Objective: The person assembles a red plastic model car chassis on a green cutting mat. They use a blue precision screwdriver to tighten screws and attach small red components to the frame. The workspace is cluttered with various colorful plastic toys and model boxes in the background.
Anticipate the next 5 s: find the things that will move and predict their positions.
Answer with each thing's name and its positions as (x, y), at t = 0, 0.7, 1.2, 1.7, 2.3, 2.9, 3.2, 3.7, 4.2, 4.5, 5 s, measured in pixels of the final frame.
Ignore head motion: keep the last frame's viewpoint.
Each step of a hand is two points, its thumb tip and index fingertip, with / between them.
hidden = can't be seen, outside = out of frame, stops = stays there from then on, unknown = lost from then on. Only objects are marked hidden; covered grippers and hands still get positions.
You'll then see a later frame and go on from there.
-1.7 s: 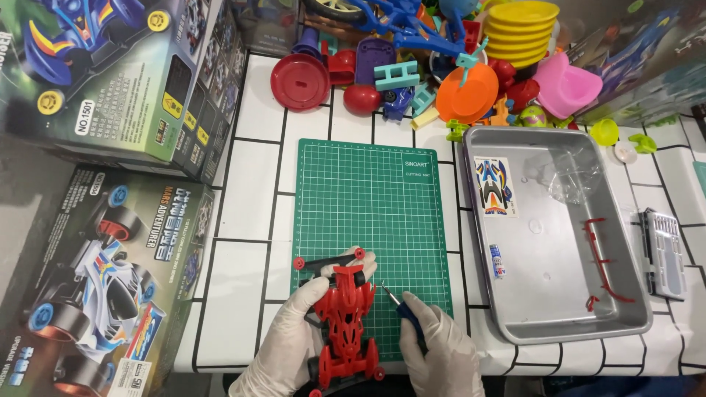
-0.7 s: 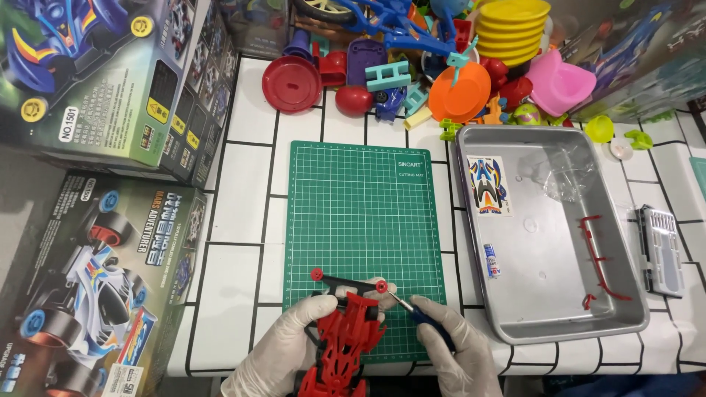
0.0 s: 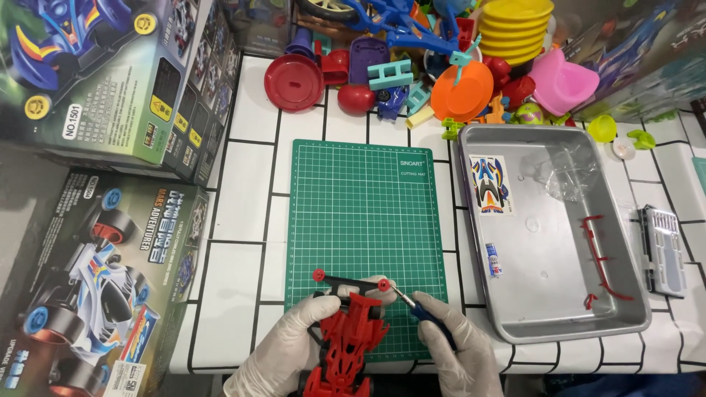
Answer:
red model car chassis: (347, 347) (363, 356) (364, 359) (363, 358) (366, 359) (362, 337) (364, 340) (371, 350) (382, 357) (381, 354) (379, 350)
blue precision screwdriver: (421, 313) (437, 320) (438, 320) (440, 320) (438, 315) (438, 263) (414, 259) stops
left hand: (338, 294)/(377, 288) (348, 307)/(395, 301) (345, 306)/(392, 296) (351, 316)/(384, 289) (356, 329)/(393, 286) (342, 291)/(387, 274) (344, 296)/(389, 277) (352, 312)/(393, 309) (366, 320)/(401, 300) (367, 319)/(403, 300) (363, 317)/(402, 286)
right hand: (427, 325)/(416, 296) (444, 329)/(429, 299) (444, 330)/(431, 299) (447, 331)/(433, 299) (441, 326)/(429, 292) (432, 266)/(443, 253) (410, 266)/(411, 252) (418, 295)/(405, 294) (421, 293)/(410, 292) (414, 297)/(407, 296) (418, 290)/(412, 286)

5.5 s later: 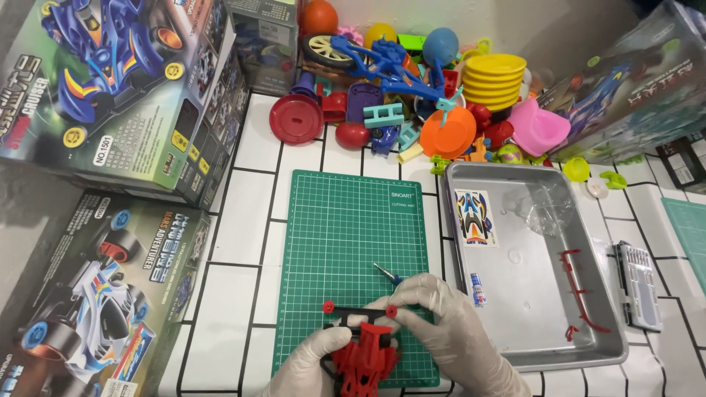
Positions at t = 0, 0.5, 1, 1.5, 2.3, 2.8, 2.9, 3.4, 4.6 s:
red model car chassis: (363, 363) (366, 366) (364, 358) (308, 336) (316, 339) (351, 361) (356, 363) (372, 378) (381, 373)
left hand: (349, 325)/(369, 315) (358, 336)/(378, 321) (353, 328)/(387, 300) (285, 293)/(322, 264) (297, 294)/(335, 270) (338, 329)/(365, 295) (344, 331)/(370, 296) (363, 360)/(389, 313) (384, 386)/(388, 315)
right hand: (393, 310)/(388, 309) (390, 312)/(381, 313) (403, 295)/(397, 297) (384, 324)/(382, 310) (367, 313)/(368, 308) (399, 315)/(395, 307) (403, 315)/(401, 304) (412, 334)/(411, 328) (412, 328)/(405, 321)

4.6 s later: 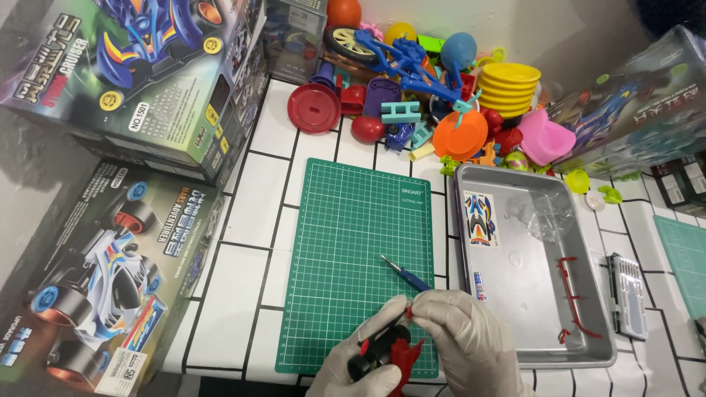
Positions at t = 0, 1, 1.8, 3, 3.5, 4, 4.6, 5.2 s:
red model car chassis: (393, 357) (401, 375) (409, 384) (396, 365) (401, 368) (407, 371) (402, 372) (398, 364)
left hand: (396, 369)/(401, 303) (402, 388)/(411, 324) outside/(429, 335) (396, 378)/(406, 309) (413, 379)/(413, 304) (407, 359)/(403, 315) (410, 379)/(412, 315) (404, 373)/(405, 303)
right hand: (424, 316)/(416, 310) (425, 341)/(425, 335) (437, 347)/(430, 340) (431, 337)/(432, 318) (430, 334)/(425, 317) (428, 336)/(422, 321) (427, 332)/(423, 323) (429, 334)/(431, 323)

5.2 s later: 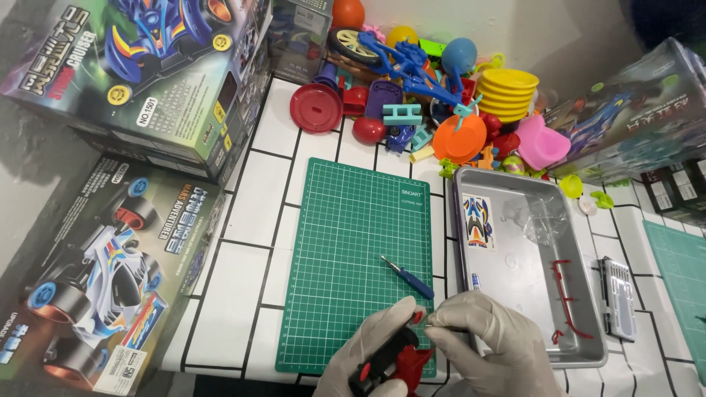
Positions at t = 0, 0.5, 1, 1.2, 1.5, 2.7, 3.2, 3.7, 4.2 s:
red model car chassis: (400, 363) (403, 365) (401, 363) (401, 361) (398, 359) (382, 351) (396, 351) (399, 360) (399, 359)
left hand: (407, 371)/(408, 302) (411, 375)/(408, 305) (409, 371)/(409, 302) (411, 373)/(409, 302) (408, 370)/(412, 300) (365, 324)/(397, 302) (376, 346)/(406, 303) (375, 349)/(409, 307) (404, 372)/(412, 309)
right hand: (431, 333)/(433, 322) (426, 328)/(430, 320) (426, 321)/(430, 320) (426, 319)/(432, 315) (429, 323)/(428, 318) (420, 316)/(422, 308) (427, 321)/(430, 314) (425, 327)/(428, 321) (426, 330)/(426, 325)

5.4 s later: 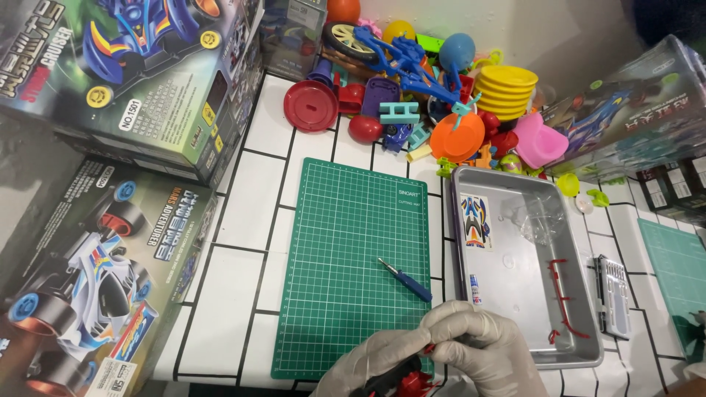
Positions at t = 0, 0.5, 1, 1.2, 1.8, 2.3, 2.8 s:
red model car chassis: (406, 382) (398, 376) (393, 361) (378, 350) (372, 298) (373, 285) (364, 277)
left hand: outside/(421, 334) (398, 387)/(412, 322) (392, 362)/(408, 309) (376, 327)/(387, 282) (365, 254)/(379, 224) (345, 265)/(310, 218) (349, 307)/(348, 262)
right hand: (434, 352)/(429, 346) (420, 339)/(421, 333) (419, 324)/(414, 316) (435, 301)/(419, 291) (382, 317)/(378, 280) (375, 298)/(383, 258) (362, 288)/(385, 251)

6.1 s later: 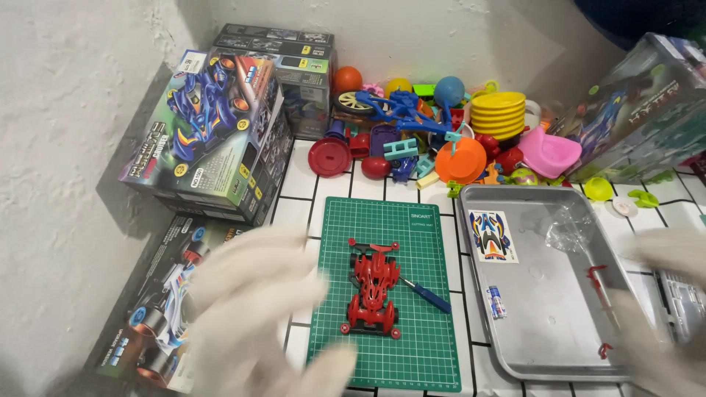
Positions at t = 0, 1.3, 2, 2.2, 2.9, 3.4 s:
red model car chassis: (373, 289) (396, 302) stops
blue precision screwdriver: (426, 294) (416, 235) (406, 236) (406, 231) (411, 222) (412, 221)
left hand: (357, 282)/(342, 242) (414, 268)/(400, 243) (414, 269)/(401, 245) stops
right hand: (559, 290)/(558, 248) (422, 238)/(419, 232) (414, 238)/(420, 233) (411, 234)/(420, 229) (408, 229)/(416, 225) (405, 229)/(416, 225)

